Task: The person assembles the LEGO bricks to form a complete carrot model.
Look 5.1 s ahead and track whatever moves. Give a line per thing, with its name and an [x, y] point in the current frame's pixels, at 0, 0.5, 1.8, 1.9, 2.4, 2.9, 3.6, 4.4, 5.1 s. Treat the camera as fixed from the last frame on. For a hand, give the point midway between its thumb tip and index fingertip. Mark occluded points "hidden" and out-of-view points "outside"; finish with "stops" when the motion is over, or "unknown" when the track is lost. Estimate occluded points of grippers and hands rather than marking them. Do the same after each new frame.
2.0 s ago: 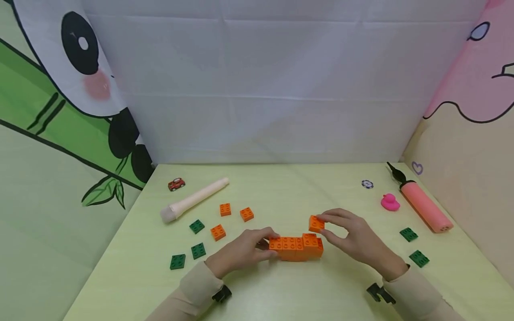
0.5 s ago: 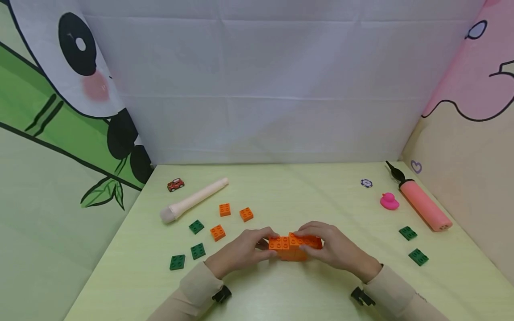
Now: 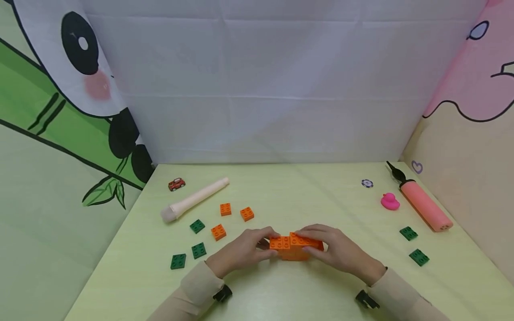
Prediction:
orange square brick: [218, 232] [218, 232] [250, 227] [260, 229] [282, 239] stops
orange square brick: [247, 214] [247, 214] [247, 214] [247, 214] [247, 214] [247, 214] [247, 214] [247, 212] [261, 211]
left hand: [273, 246] [268, 242] [244, 227] [254, 230] [277, 238] [278, 239] [278, 239] [245, 208] [258, 210]
right hand: [292, 242] [301, 240] stops

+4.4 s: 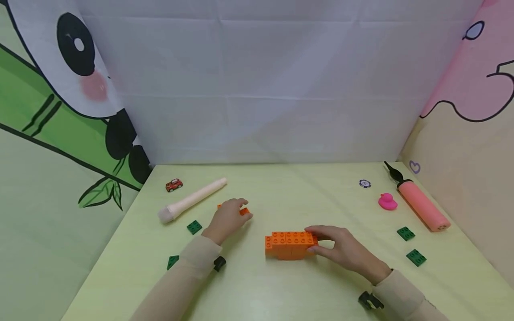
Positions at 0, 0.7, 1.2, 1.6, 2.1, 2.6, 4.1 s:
orange square brick: [244, 212] [258, 211] [296, 230] [300, 234] stops
left hand: [243, 209] [255, 211] [292, 231] [297, 235] [297, 236] [297, 236] [218, 210]

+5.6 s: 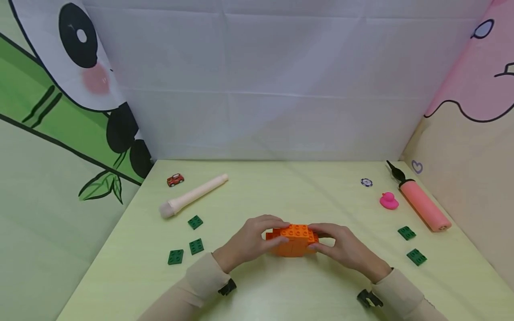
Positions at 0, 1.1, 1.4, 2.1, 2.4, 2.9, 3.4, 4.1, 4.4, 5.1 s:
green square brick: [196, 246] [196, 246] [196, 246] [196, 246] [208, 238] [262, 222] [280, 229] stops
left hand: [282, 233] [265, 231] [216, 236] [194, 247] [206, 237] [258, 224] [276, 230] [276, 230] [275, 230] [223, 231]

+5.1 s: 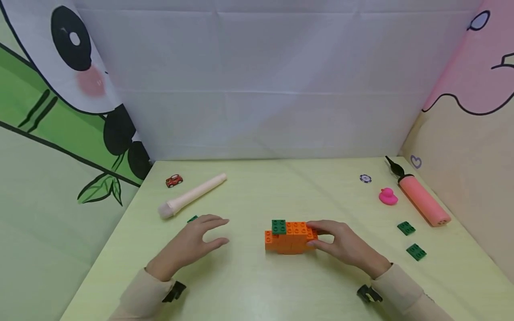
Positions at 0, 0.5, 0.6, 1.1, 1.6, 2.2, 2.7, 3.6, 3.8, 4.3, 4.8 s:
green square brick: [175, 257] [175, 257] [175, 257] [180, 252] [220, 223] [290, 223] stops
left hand: [222, 231] [173, 257] [172, 257] [181, 252] [221, 224] [287, 224] [291, 227] [285, 228] [278, 228] [271, 228] [271, 227]

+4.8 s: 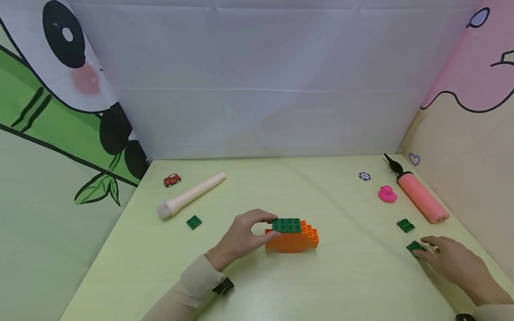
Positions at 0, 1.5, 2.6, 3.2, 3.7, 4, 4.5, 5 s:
green square brick: [415, 248] [308, 226] stops
green square brick: [406, 226] [406, 226] hidden [405, 225] [392, 218] [355, 216] [320, 224] [316, 225]
right hand: [406, 244] [299, 227] [355, 214] [393, 223] [378, 219] [344, 218] [310, 224] [305, 224]

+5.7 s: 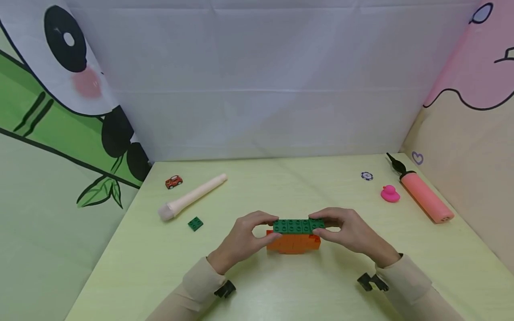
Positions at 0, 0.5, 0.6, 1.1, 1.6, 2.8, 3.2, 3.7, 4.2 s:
green square brick: [195, 224] [195, 224] [195, 224] [196, 222] [226, 215] [273, 225] stops
left hand: [274, 228] [237, 219] [220, 216] [188, 226] [221, 217] [271, 226] stops

